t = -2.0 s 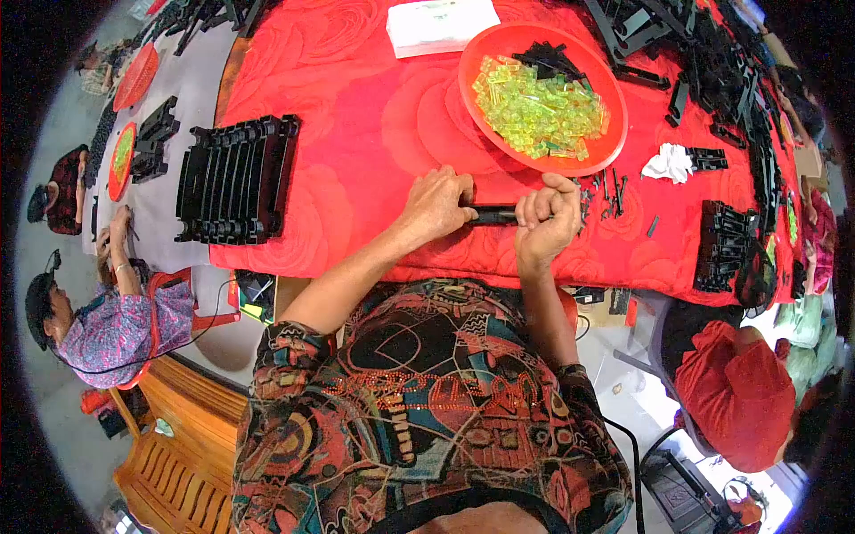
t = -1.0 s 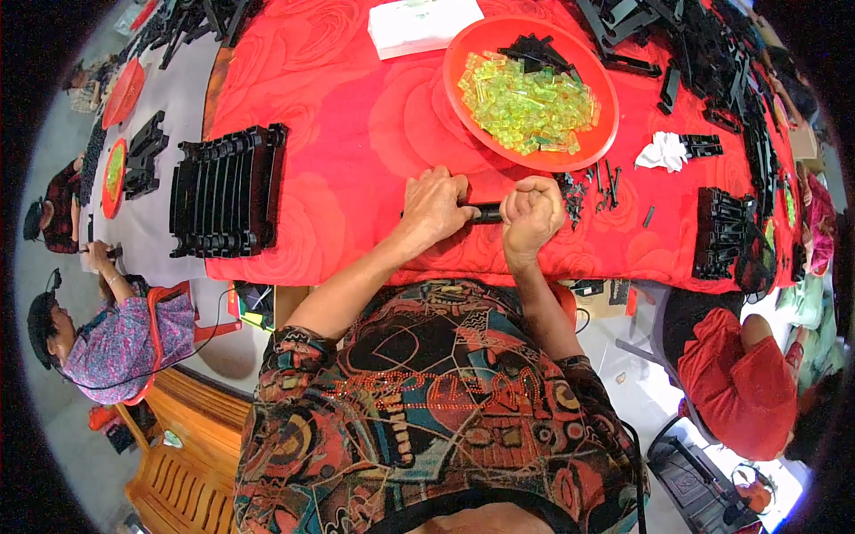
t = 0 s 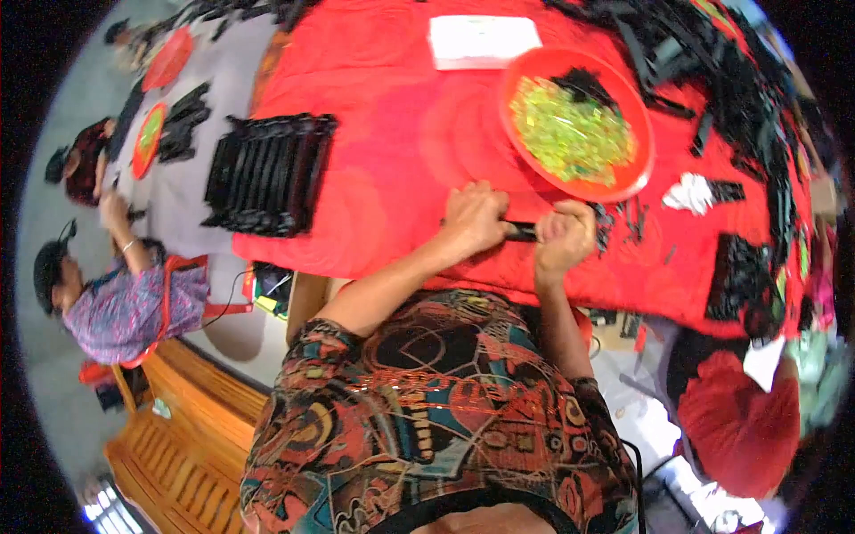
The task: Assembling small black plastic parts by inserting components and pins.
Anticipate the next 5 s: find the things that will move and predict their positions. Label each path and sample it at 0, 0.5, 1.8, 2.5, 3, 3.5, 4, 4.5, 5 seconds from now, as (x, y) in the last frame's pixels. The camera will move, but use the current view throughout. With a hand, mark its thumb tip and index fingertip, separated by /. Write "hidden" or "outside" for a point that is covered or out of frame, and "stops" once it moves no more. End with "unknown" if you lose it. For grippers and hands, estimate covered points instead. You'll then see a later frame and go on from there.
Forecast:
long black plastic bracket: (516, 231) (519, 234) (218, 182) (224, 169) stops
long black plastic bracket: (668, 107) (668, 107) (668, 107) (668, 107) (668, 107) (668, 107) (668, 107) (672, 112) (683, 127)
thin metal pin tool: hidden hidden hidden (489, 254) (496, 257) (482, 256) (589, 216) hidden hidden
left hand: (510, 228)/(494, 213) (500, 238)/(504, 223) (245, 178)/(230, 171) (239, 170)/(218, 169) (478, 162)/(468, 163) (481, 177)/(472, 174) (476, 177)/(467, 175) (480, 172)/(468, 173) (479, 170)/(467, 169)
right hand: (571, 213)/(561, 207) (564, 214)/(557, 203) (497, 230)/(492, 221) (478, 237)/(482, 230) (481, 234)/(486, 230) (481, 231)/(484, 229) (581, 183)/(582, 180) (661, 109)/(664, 106) (680, 110)/(680, 129)

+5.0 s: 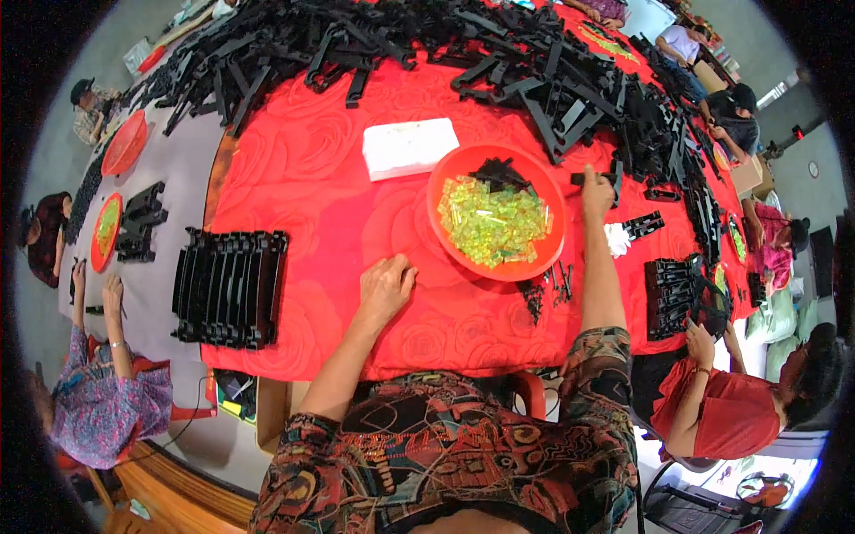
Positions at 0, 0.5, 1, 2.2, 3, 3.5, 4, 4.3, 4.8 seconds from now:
long black plastic bracket: (593, 179) (475, 266) (441, 299) (439, 296) (442, 310) stops
thin metal pin tool: hidden hidden (472, 310) hidden (466, 324) (479, 313) (470, 310) (461, 309) (455, 316)
left hand: (414, 268)/(403, 269) (367, 252)/(368, 253) (426, 309)/(414, 286) (423, 308)/(411, 292) (438, 333)/(433, 322) (443, 332)/(439, 318) (419, 329)/(415, 314) (423, 325)/(424, 313) (425, 322)/(432, 312)
right hand: (588, 165)/(591, 181) (516, 287)/(511, 275) (479, 307)/(476, 299) (533, 242)/(544, 235) (447, 326)/(448, 320) (459, 320)/(462, 317) (461, 308)/(465, 304) (458, 309)/(461, 305) (455, 319)/(455, 313)

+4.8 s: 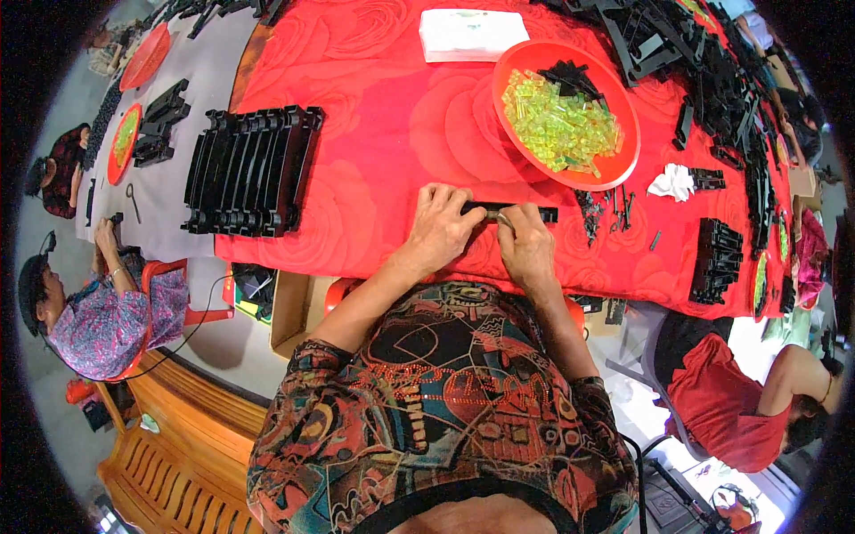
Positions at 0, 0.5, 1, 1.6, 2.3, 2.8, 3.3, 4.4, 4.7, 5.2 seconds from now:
long black plastic bracket: (486, 211) (489, 213) (495, 213) (501, 227) (501, 228) (496, 226) (497, 224) (500, 226) stops
thin metal pin tool: (504, 220) (497, 224) (552, 218) hidden hidden hidden hidden hidden hidden hidden
small yellow-green vial: (492, 214) (492, 216) (497, 215) (506, 232) (505, 232) hidden hidden (505, 231) (509, 231) (505, 222)
left hand: (470, 221)/(480, 211) (471, 222)/(480, 212) (470, 223)/(476, 214) (480, 238)/(488, 230) (481, 238)/(488, 231) (481, 239)/(487, 230) (471, 240)/(488, 228) (483, 238)/(490, 230) (484, 239)/(492, 231) (488, 231)/(479, 210)
right hand: (504, 224)/(505, 217) (500, 229)/(503, 218) (545, 216)/(538, 202) (565, 212)/(534, 204) (552, 212)/(522, 212) (535, 209)/(507, 209) (517, 215)/(494, 216) (542, 215)/(519, 207) (536, 207)/(522, 208) (593, 101)/(595, 98)

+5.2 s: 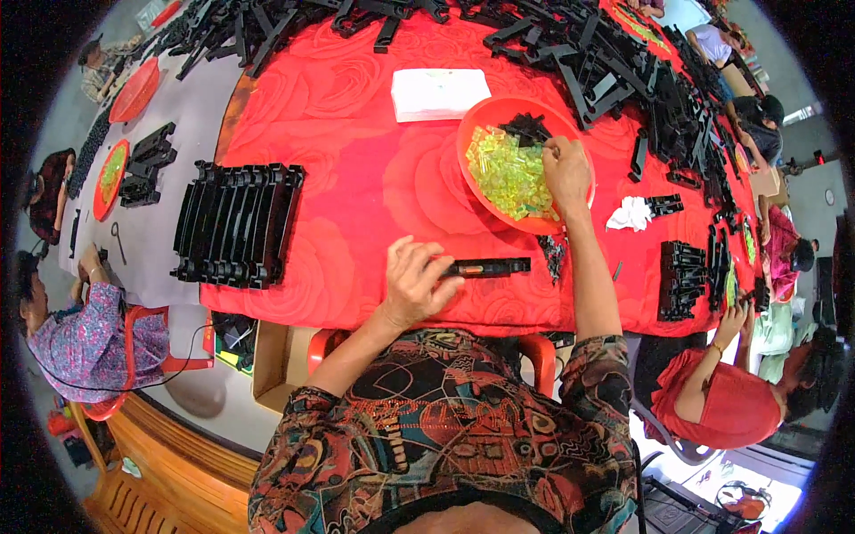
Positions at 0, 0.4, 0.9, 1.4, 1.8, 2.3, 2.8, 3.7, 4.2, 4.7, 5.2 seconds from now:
thin metal pin tool: hidden hidden hidden (516, 241) (500, 268) (523, 267) (512, 274) (496, 264) (491, 267) (488, 284) (484, 287)
small black plastic cover strip: hidden hidden hidden (476, 240) (464, 263) (486, 259) (467, 270) (467, 269) (468, 270) (467, 279) (464, 280)
left hand: (457, 279)/(448, 260) (429, 247)/(427, 249) (435, 247)/(429, 250) (450, 264)/(445, 257) (447, 270)/(443, 272) (442, 270)/(436, 258) (437, 281)/(435, 267) (446, 268)/(438, 257) (456, 271)/(445, 253) (451, 278)/(437, 260) (446, 277)/(439, 266)
right hand: (548, 147)/(551, 145) (530, 143)/(535, 135) (547, 129)/(555, 127) (493, 230)/(494, 234) (477, 260)/(477, 261) (503, 255)/(503, 257) (487, 267)/(491, 271) (484, 265)/(496, 267) (480, 269)/(492, 266) (478, 277)/(489, 278) (474, 280)/(486, 281)

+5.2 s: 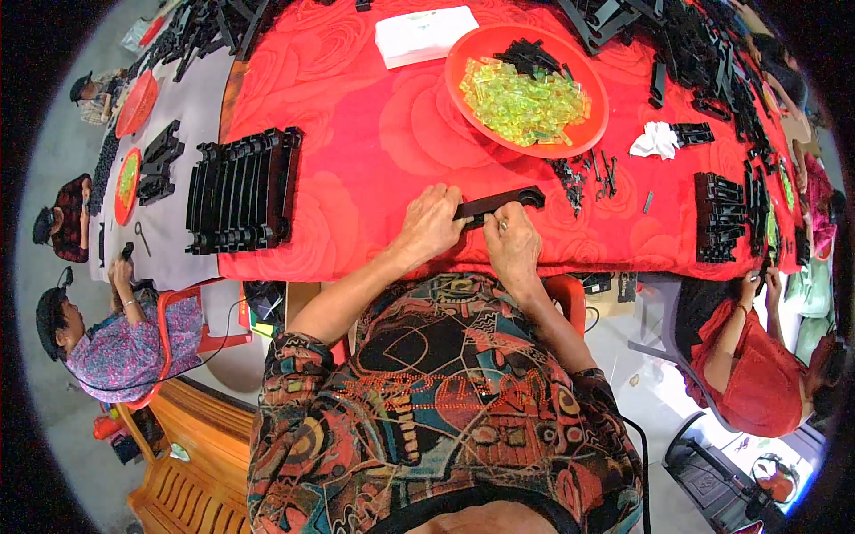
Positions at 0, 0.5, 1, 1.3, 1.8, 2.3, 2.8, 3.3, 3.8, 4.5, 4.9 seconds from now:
thin metal pin tool: (501, 224) (501, 224) (505, 220) (508, 218) (507, 216) (539, 234) hidden hidden hidden hidden hidden
small black plastic cover strip: (478, 219) (479, 220) (478, 217) (481, 214) (483, 211) (493, 207) stops
left hand: (459, 217)/(451, 206) (464, 215)/(452, 205) (466, 217)/(459, 203) (472, 213)/(466, 195) (473, 213)/(463, 199) (473, 213)/(464, 202) (482, 209)/(465, 198) (482, 212)/(464, 203) (480, 213)/(464, 204) (478, 210)/(463, 201) (473, 220)/(475, 212)
right hand: (489, 218)/(503, 218) (489, 215)/(503, 218) (491, 215)/(503, 215) (491, 212)/(504, 213) (494, 209)/(506, 210) (572, 184)/(540, 190) (561, 168)/(534, 167) (557, 170)/(538, 166) (550, 170)/(534, 165) (545, 170)/(529, 165) (559, 168)/(543, 164)

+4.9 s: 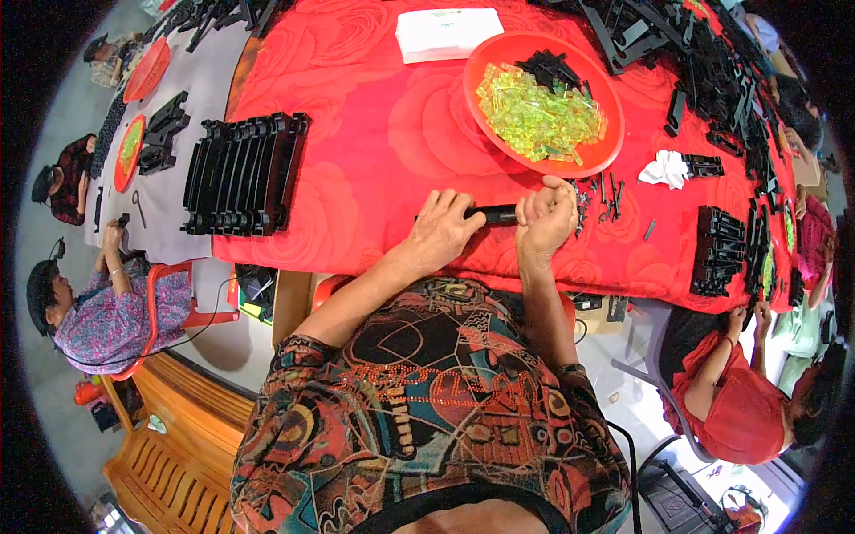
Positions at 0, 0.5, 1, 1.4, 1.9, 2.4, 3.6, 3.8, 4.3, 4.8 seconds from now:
long black plastic bracket: (492, 215) (488, 217) (487, 215) (492, 218) (432, 209) (190, 193) (199, 179) stops
thin metal pin tool: hidden hidden hidden hidden (526, 220) (521, 215) (525, 225) (604, 216) hidden hidden
left hand: (472, 227)/(475, 220) (463, 228)/(466, 222) (468, 228)/(468, 222) (477, 234)/(475, 226) (429, 227)/(421, 222) (224, 194)/(215, 194) (440, 155)/(430, 156) (437, 165)/(426, 163) stops
right hand: (566, 185)/(550, 180) (558, 191)/(543, 183) (543, 189)/(534, 180) (547, 193)/(543, 185) (581, 193)/(568, 185) (504, 198)/(497, 197) (512, 206)/(503, 210) (588, 185)/(583, 184) (618, 74)/(624, 73) (601, 62)/(620, 59)

